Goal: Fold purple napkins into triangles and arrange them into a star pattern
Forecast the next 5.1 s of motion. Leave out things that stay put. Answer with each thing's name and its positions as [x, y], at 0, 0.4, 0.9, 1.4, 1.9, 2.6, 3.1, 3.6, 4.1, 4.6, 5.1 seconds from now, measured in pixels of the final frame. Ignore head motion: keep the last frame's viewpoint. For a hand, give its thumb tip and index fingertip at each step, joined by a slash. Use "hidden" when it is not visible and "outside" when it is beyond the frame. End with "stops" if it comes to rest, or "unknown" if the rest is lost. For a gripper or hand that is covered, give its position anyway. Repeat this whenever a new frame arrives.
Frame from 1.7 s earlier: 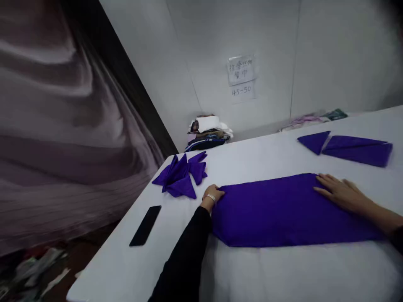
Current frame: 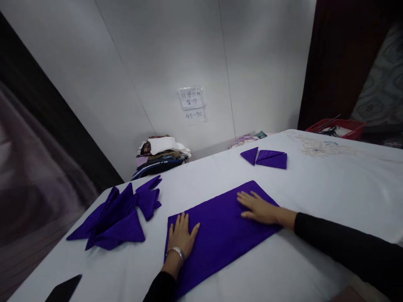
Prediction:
purple cloth napkin: [220, 229] [219, 226] [221, 227] [227, 225] [229, 226] [227, 228] [224, 226] [224, 225] [223, 226] [228, 224] [229, 225]
left hand: [197, 225]/[187, 215] [194, 223]/[185, 213] [200, 253]/[191, 235] [220, 258]/[210, 236] [170, 271]/[161, 256] [184, 222]/[174, 214] [207, 221]/[197, 211] [185, 246]/[175, 234] [181, 273]/[174, 252] [214, 221]/[209, 209] [181, 225]/[174, 218]
right hand: [245, 216]/[237, 199] [247, 215]/[241, 198] [249, 250]/[236, 223] [251, 254]/[238, 225] [277, 225]/[266, 206] [242, 194]/[242, 183] [226, 215]/[224, 199] [260, 206]/[259, 192] [272, 224]/[265, 204] [214, 227]/[212, 209] [250, 192]/[250, 181]

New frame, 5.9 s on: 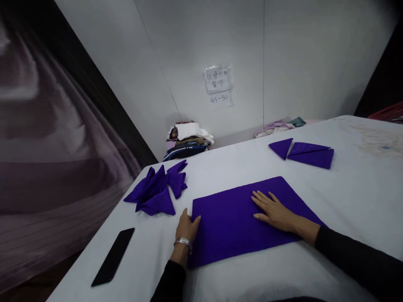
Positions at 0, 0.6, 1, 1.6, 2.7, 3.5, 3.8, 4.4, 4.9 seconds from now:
purple cloth napkin: [247, 217] [246, 215] [275, 213] [276, 210] stops
left hand: [197, 215]/[186, 208] [201, 217]/[200, 210] [254, 187]/[246, 175] [257, 212]/[255, 201] [264, 210]/[258, 196] [265, 212]/[257, 198] [258, 200]/[252, 188] [263, 206]/[253, 191] [274, 217]/[259, 199]
right hand: [256, 217]/[249, 198] [253, 226]/[245, 204] [268, 194]/[255, 190] [289, 199]/[280, 190] [291, 191]/[286, 178] [295, 192]/[289, 178] [279, 206]/[270, 190] [274, 209]/[266, 192] unknown

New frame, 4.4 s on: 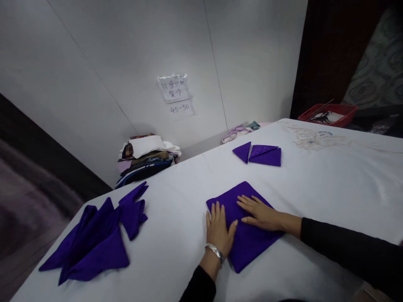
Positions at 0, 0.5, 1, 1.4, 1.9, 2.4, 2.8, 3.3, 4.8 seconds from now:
left hand: [234, 221]/[223, 205] [245, 231]/[230, 213] [266, 256]/[247, 224] [269, 262]/[249, 227] [273, 265]/[250, 227] [272, 265]/[250, 225] [270, 264]/[249, 226] [244, 256]/[236, 229] [234, 273]/[243, 265]

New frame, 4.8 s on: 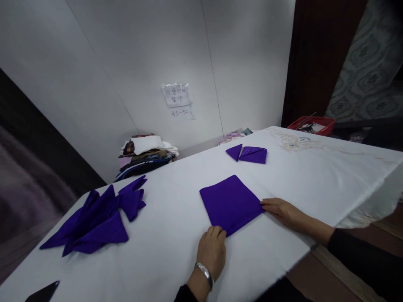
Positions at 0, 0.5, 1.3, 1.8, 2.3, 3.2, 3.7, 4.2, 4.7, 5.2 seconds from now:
purple cloth napkin: [230, 203] [232, 205] [232, 210] [233, 209] [234, 208] [219, 221] [217, 228] [215, 228] [211, 223] [204, 225]
left hand: [219, 242]/[227, 237] [218, 239]/[223, 239] [242, 265]/[224, 229] [240, 262]/[225, 230] [220, 247]/[227, 235] [182, 221]/[192, 213] [241, 256]/[239, 232] [228, 251]/[236, 237] [200, 257]/[188, 237] [186, 272]/[180, 250]
right hand: [270, 211]/[261, 210] [241, 246]/[227, 227] [204, 214]/[194, 204] [211, 181]/[208, 175] [235, 184]/[229, 182] [242, 214]/[236, 198] [246, 234]/[242, 228] [248, 237]/[235, 225] [208, 210]/[209, 209] [201, 206]/[199, 207]

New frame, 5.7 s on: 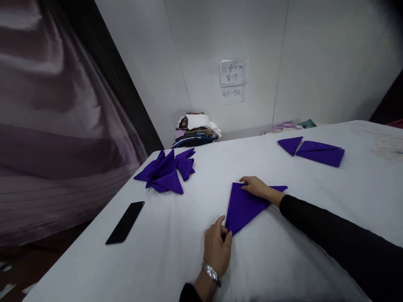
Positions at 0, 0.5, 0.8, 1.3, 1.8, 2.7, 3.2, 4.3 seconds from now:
purple cloth napkin: [246, 205] [245, 205] [245, 206] [248, 202] [251, 199] [252, 197] [252, 198] [251, 203]
left hand: [227, 233]/[225, 217] [223, 233]/[221, 218] [222, 233]/[223, 219] [236, 214]/[238, 204] [248, 203]/[240, 190] [249, 203]/[241, 190] [248, 204]/[242, 189] [229, 237]/[227, 232]
right hand: [243, 187]/[239, 181] [242, 188]/[238, 182] [240, 188]/[237, 183] [240, 187]/[239, 182] [246, 184]/[244, 179] [263, 171]/[260, 170] [248, 204]/[238, 186] [253, 204]/[244, 189]

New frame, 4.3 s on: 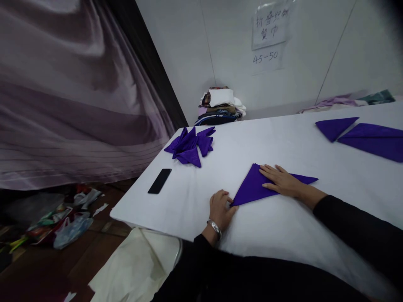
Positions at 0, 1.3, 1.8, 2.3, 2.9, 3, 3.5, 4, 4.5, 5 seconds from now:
purple cloth napkin: [261, 185] [261, 183] [262, 183] [263, 182] [268, 180] [267, 181] [269, 181] [268, 182] [265, 179] [262, 179]
left hand: [235, 207]/[233, 203] [229, 202]/[233, 204] [230, 197]/[237, 187] [252, 205]/[241, 185] [267, 204]/[255, 183] [267, 204]/[255, 182] [268, 205]/[257, 182] [268, 204]/[256, 181] [262, 201]/[255, 181] [257, 196]/[252, 183]

